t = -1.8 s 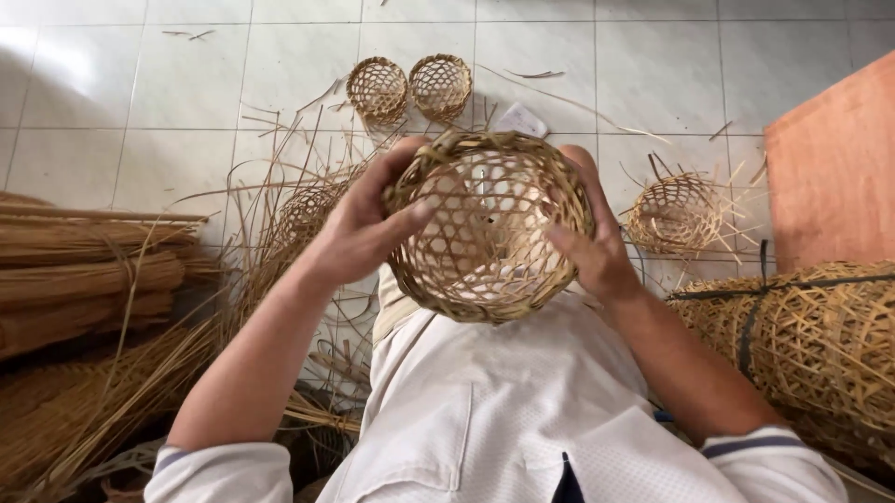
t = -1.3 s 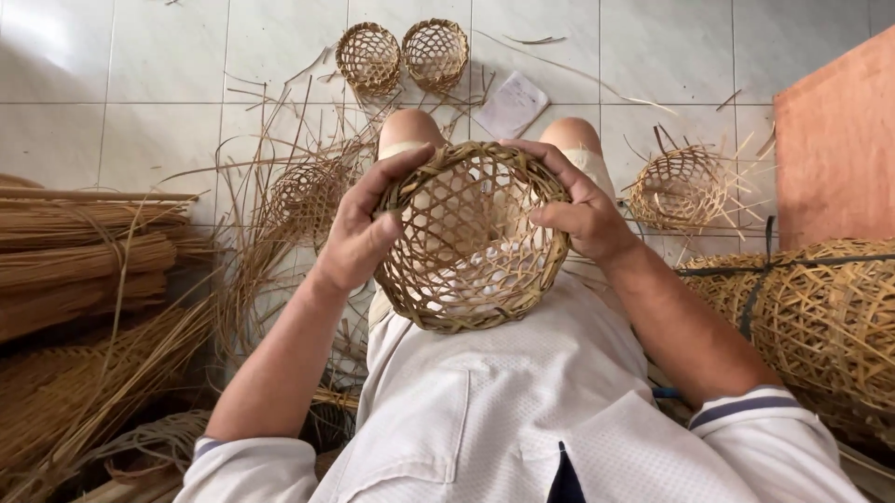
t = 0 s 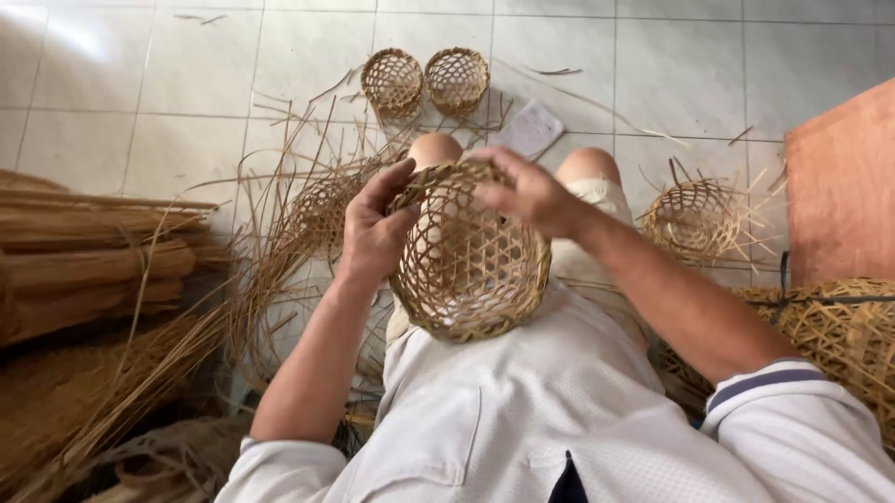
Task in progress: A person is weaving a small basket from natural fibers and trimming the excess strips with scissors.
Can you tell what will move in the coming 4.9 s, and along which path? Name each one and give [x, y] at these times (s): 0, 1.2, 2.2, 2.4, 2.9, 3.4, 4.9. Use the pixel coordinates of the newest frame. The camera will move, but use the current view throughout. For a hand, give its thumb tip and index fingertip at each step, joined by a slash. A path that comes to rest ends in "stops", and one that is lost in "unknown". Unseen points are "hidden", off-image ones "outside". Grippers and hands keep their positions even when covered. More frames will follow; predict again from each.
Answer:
round woven basket with finished rim: [468, 251] [469, 251] [485, 198] [470, 220] [477, 236] [479, 217] [485, 247]
left hand: [419, 202]/[411, 152] [412, 230]/[450, 160] [435, 250]/[393, 187] [370, 195]/[375, 140] [431, 197]/[433, 165] [420, 231]/[393, 173] [411, 243]/[420, 169]
right hand: [483, 189]/[472, 145] [517, 248]/[530, 168] [563, 134]/[516, 126] [530, 154]/[497, 149] [511, 152]/[497, 144] [518, 208]/[510, 139] [568, 206]/[523, 165]

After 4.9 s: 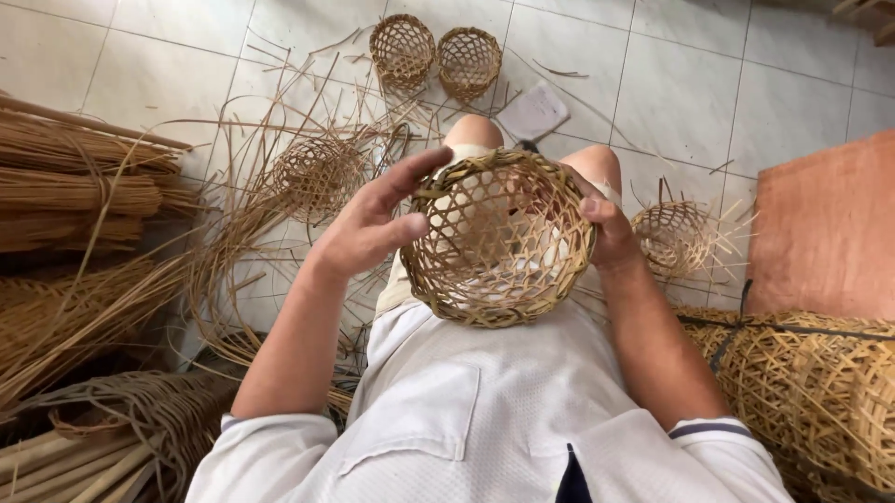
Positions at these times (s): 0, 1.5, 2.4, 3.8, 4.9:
round woven basket with finished rim: [498, 238] [470, 228] [489, 217] [484, 187] [469, 228]
left hand: [433, 222]/[449, 145] [416, 206]/[414, 145] [450, 214]/[458, 189] [485, 287]/[477, 265] [454, 194]/[459, 137]
right hand: [584, 209]/[542, 160] [519, 166]/[485, 113] [581, 138]/[533, 136] [573, 180]/[524, 141] [557, 150]/[486, 149]

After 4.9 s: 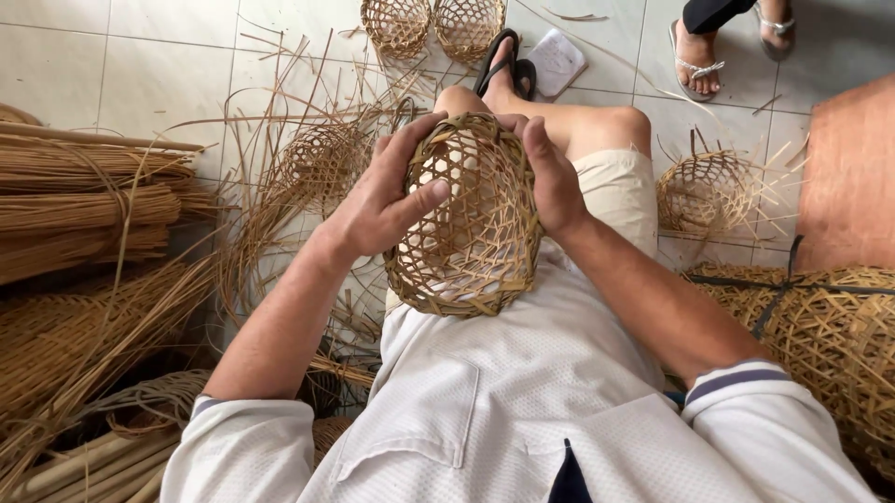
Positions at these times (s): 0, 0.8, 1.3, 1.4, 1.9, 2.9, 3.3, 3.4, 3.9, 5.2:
round woven basket with finished rim: [464, 217] [370, 130] [436, 139] [432, 145] [452, 139] [464, 166] [462, 166] [458, 176] [458, 181] [428, 84]
left hand: [445, 184]/[447, 123] [303, 154]/[292, 128] [361, 150]/[347, 103] [368, 152]/[350, 103] [343, 114]/[357, 91] [427, 190]/[415, 180] [389, 179]/[380, 140] [383, 138]/[363, 78] [390, 145]/[395, 89] [402, 83]/[383, 76]
right hand: [546, 126]/[477, 131] [544, 106]/[506, 107] [498, 54]/[453, 46] [494, 66]/[460, 41] [520, 45]/[492, 40] [512, 102]/[480, 74] [539, 128]/[500, 75] [531, 154]/[499, 81] [530, 145]/[494, 96] [550, 104]/[523, 108]

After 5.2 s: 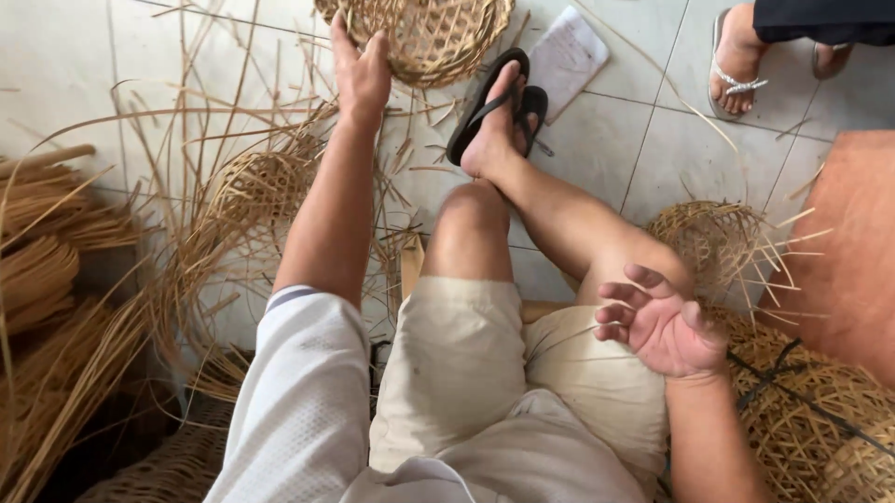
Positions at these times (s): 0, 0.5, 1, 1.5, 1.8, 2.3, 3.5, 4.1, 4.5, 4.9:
round woven basket with finished rim: [427, 25] [465, 4] outside [454, 1] [447, 59] [442, 84] stops
left hand: [382, 40]/[342, 10] [431, 17]/[402, 1] [409, 5]/[394, 11] [408, 26]/[401, 25] [387, 101]/[383, 96] [400, 136]/[371, 123] [432, 271]/[429, 240] [421, 290]/[422, 256] [401, 326]/[401, 293] [396, 346]/[401, 316]
right hand: [691, 309]/[631, 270] [683, 259]/[618, 235] [664, 252]/[596, 230] [658, 243]/[592, 225] [661, 238]/[597, 219] [656, 258]/[594, 231] [551, 323]/[557, 305] [563, 327]/[566, 308] [546, 334]/[554, 315] [545, 354]/[550, 338]

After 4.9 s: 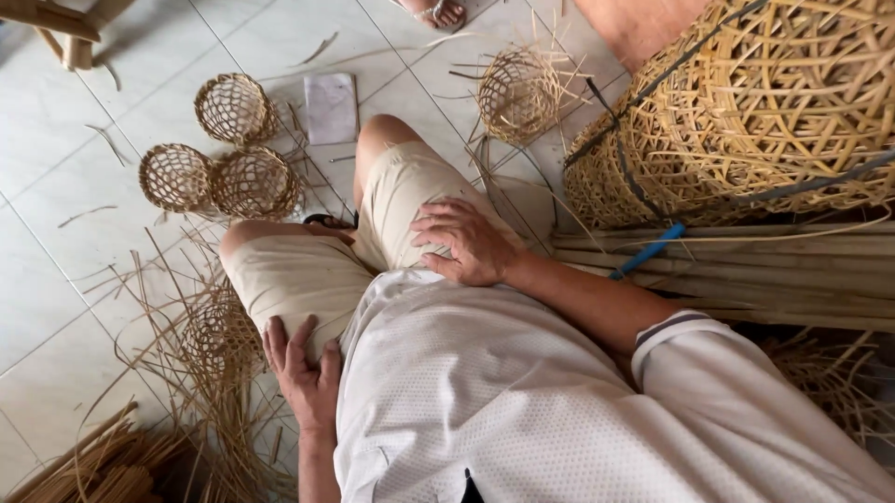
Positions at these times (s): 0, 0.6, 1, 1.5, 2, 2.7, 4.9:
unfinished woven basket with protruding strips: [520, 95] [520, 95] [520, 95] [525, 68] [533, 106] [516, 44] [351, 255]
left hand: [333, 344]/[313, 319] [336, 348]/[315, 323] [334, 339]/[315, 314] [340, 320]/[321, 303] [352, 311]/[335, 295] [468, 156]/[473, 37] [300, 318]/[277, 283]
right hand: [426, 259]/[419, 246] [482, 174]/[467, 173] [510, 149]/[514, 135] [511, 129]/[514, 98] [517, 152]/[520, 151] [537, 122]/[543, 118] unknown

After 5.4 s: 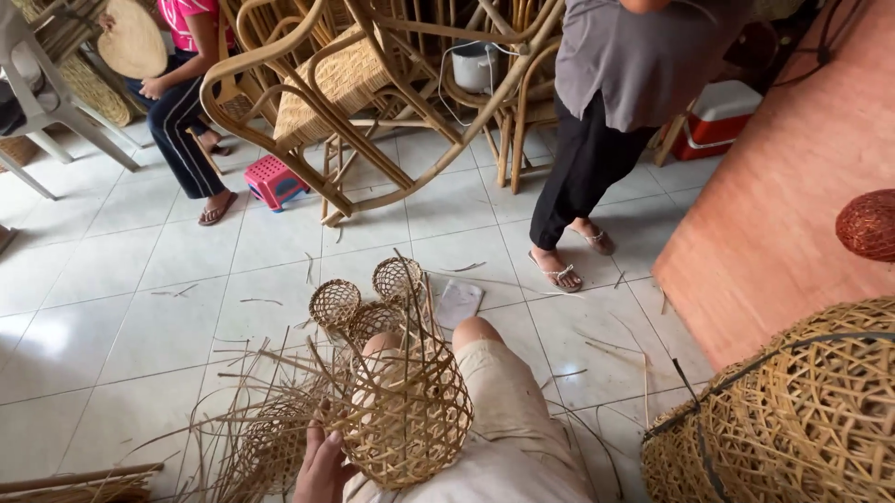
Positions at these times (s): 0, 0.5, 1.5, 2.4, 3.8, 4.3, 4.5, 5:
unfinished woven basket with protruding strips: [403, 409] [401, 388] [416, 361] [493, 355] [446, 390] [428, 384] [428, 373] [419, 347]
red-handled scissors: hidden hidden [567, 361] [615, 363] [505, 368] [526, 349] [526, 347] [517, 372]
left hand: [337, 437]/[334, 400] [336, 426]/[330, 389] [396, 385]/[363, 338] [473, 431]/[422, 339] [398, 408]/[364, 354] [399, 389]/[346, 345] [398, 393]/[349, 347] [387, 408]/[354, 358]

